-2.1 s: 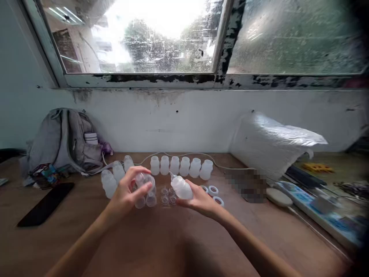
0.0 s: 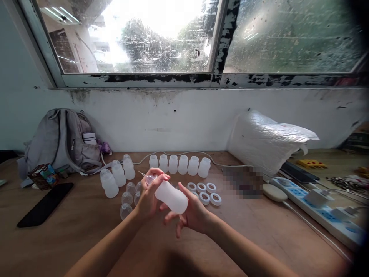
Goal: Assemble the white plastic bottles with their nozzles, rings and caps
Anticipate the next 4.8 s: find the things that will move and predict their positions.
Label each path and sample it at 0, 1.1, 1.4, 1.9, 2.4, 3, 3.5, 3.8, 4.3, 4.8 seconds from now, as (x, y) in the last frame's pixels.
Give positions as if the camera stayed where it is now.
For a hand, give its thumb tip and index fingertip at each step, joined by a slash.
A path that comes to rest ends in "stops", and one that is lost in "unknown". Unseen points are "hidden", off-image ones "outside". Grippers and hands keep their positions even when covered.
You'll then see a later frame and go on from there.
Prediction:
white plastic bottle: (172, 198) (177, 182) (181, 173) (185, 171) (177, 179) (145, 166) stops
white screw ring: (155, 185) (160, 173) (155, 165) (174, 217) (173, 219) (173, 219) (172, 219) (172, 218) (174, 220) (164, 220)
clear silicone nozzle: (148, 179) (156, 171) (151, 162) (162, 188) (173, 215) (173, 214) (173, 214) (173, 214) (173, 216) (165, 215)
left hand: (162, 175)/(162, 175) (161, 173)/(162, 167) (160, 168)/(158, 159) (174, 229)/(178, 214) (172, 174)/(168, 168) (146, 162)/(144, 162) (143, 162)/(143, 162) (144, 161)/(145, 158) (165, 216)/(169, 217) (165, 227)/(165, 219)
right hand: (181, 183)/(163, 199) (178, 192)/(178, 176) (183, 181)/(184, 168) (192, 169)/(185, 170) (185, 176)/(176, 178) (175, 222)/(172, 214) (176, 226)/(170, 213) (175, 226)/(171, 213) (175, 227)/(172, 216) (164, 223)/(168, 220)

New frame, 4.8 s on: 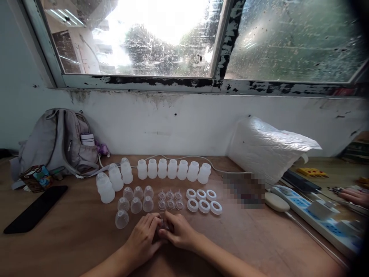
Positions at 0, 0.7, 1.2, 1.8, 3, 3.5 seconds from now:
white plastic bottle: (127, 174) (127, 174) (127, 174) (127, 174) (125, 178) (183, 211)
clear dome cap: (125, 162) (125, 162) (125, 162) (125, 162) hidden (154, 207)
white screw ring: (162, 230) (161, 242) (164, 240) (187, 235) hidden hidden
clear silicone nozzle: (163, 224) (162, 217) stops
left hand: (162, 237)/(162, 228) (164, 247)/(163, 234) (168, 251)/(159, 238) (164, 243)/(165, 244) (136, 162)/(125, 160) (159, 223)/(152, 205)
right hand: (162, 233)/(166, 230) (163, 220)/(163, 215) (166, 220)/(163, 209) (194, 241)/(190, 239) (194, 213)/(189, 204) (198, 213)/(190, 201)

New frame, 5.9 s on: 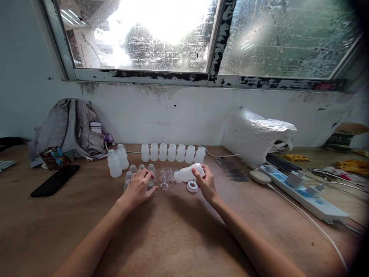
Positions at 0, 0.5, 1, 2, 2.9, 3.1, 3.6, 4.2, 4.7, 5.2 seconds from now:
white plastic bottle: (191, 174) (191, 174) (174, 189) (174, 194) (173, 191) (176, 187) (183, 177) (180, 173) (177, 173) (140, 154)
clear dome cap: (150, 186) (145, 187) (140, 187) stops
white screw ring: (177, 177) (176, 176) (159, 193) (159, 199) (159, 195) (160, 194) (162, 192) (164, 197) stops
clear silicone nozzle: (172, 178) (171, 178) hidden hidden hidden hidden (163, 189) (164, 194) stops
left hand: (156, 186)/(154, 179) (154, 185)/(157, 172) (160, 197)/(160, 189) (161, 208)/(161, 203) (163, 199)/(161, 189) (174, 205)/(165, 191) (168, 196)/(166, 189) (165, 181)/(162, 169) (176, 158)/(173, 162) (142, 145)/(139, 146)
right hand: (195, 170)/(195, 168) (194, 170)/(194, 169) (175, 188)/(178, 184) (181, 198)/(177, 186) (182, 183)/(177, 184) (185, 184)/(182, 174) (194, 175)/(191, 170) (192, 170)/(179, 173) (188, 174)/(171, 185) (178, 189)/(176, 185)

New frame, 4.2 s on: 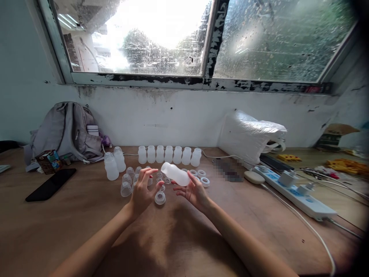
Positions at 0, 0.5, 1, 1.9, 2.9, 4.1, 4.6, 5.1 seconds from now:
white plastic bottle: (176, 174) (172, 174) (136, 156) (134, 158) stops
white screw ring: (160, 199) (160, 199) (160, 199) (165, 203) (159, 197) (158, 199) (154, 194) (156, 186)
clear silicone nozzle: (160, 195) (160, 195) (160, 195) (166, 198) (161, 195) (161, 197) (166, 192) (170, 186)
left hand: (161, 182)/(158, 171) (171, 160)/(169, 164) (139, 147)/(136, 148) (135, 151)/(136, 148) (167, 203)/(165, 191) (158, 190)/(163, 191) (153, 183)/(160, 187) (158, 186)/(157, 185)
right hand: (187, 171)/(175, 174) (183, 175)/(167, 186) (173, 190)/(172, 186) (165, 202)/(164, 197) (167, 197)/(164, 196) (165, 197)/(164, 194) (169, 196)/(167, 191) (171, 188)/(167, 183)

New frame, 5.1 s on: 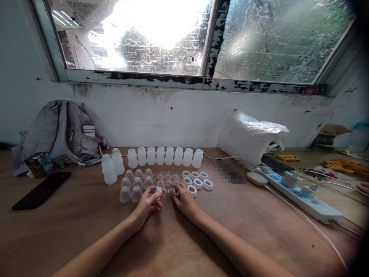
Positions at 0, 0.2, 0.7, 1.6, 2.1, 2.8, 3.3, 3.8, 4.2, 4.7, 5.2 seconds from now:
white plastic bottle: (118, 165) (118, 165) (118, 165) (118, 165) (118, 165) (172, 162) (183, 202) (191, 198) (198, 178) stops
clear dome cap: (116, 153) (116, 153) (116, 153) (116, 153) (126, 154) (148, 155) (167, 211) (164, 222) (162, 195) (155, 193) (153, 193)
white screw ring: (158, 192) (157, 191) (162, 195) (202, 192) hidden hidden hidden hidden (203, 193) stops
white ring with clear nozzle: hidden hidden hidden hidden hidden (155, 157) (169, 209) (172, 207) (184, 177) (184, 179) (182, 180)
left hand: (161, 191)/(159, 191) (159, 189)/(160, 192) (160, 190)/(164, 188) (163, 192)/(167, 193) (136, 152)/(136, 148) (159, 160)/(151, 150) (175, 219)/(172, 212) (175, 225)/(174, 226) (165, 194)/(161, 187) (160, 200)/(158, 188) (160, 199)/(160, 189)
right hand: (173, 193)/(169, 187) (173, 192)/(169, 186) (168, 202)/(164, 194) (205, 197)/(202, 195) (184, 183)/(181, 182) (197, 173)/(186, 172) (184, 190)/(184, 191) (195, 186)/(192, 185) (210, 171)/(206, 171) (206, 172)/(202, 172) (203, 172)/(201, 173)

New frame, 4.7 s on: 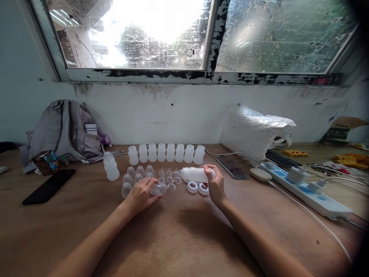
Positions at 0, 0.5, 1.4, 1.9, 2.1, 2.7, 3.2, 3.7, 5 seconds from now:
white plastic bottle: (197, 175) (196, 176) (179, 203) (175, 201) (174, 199) (175, 198) (177, 188) (185, 176) (128, 150)
white ring with clear nozzle: (184, 175) (183, 176) (164, 204) (159, 204) (159, 203) (159, 202) (160, 196) (160, 191) (169, 203)
left hand: (161, 195)/(158, 184) (160, 195)/(160, 185) (168, 207)/(165, 201) (165, 217)/(165, 209) (164, 215)/(164, 210) (161, 210)/(159, 201) (171, 201)/(163, 191) (168, 193)/(164, 189) (131, 145)/(126, 145)
right hand: (206, 167)/(203, 168) (203, 168)/(202, 169) (181, 203)/(181, 193) (175, 197)/(178, 196) (178, 204)/(175, 189) (180, 191)/(174, 187) (184, 184)/(182, 177) (195, 176)/(193, 170) (187, 178)/(179, 181)

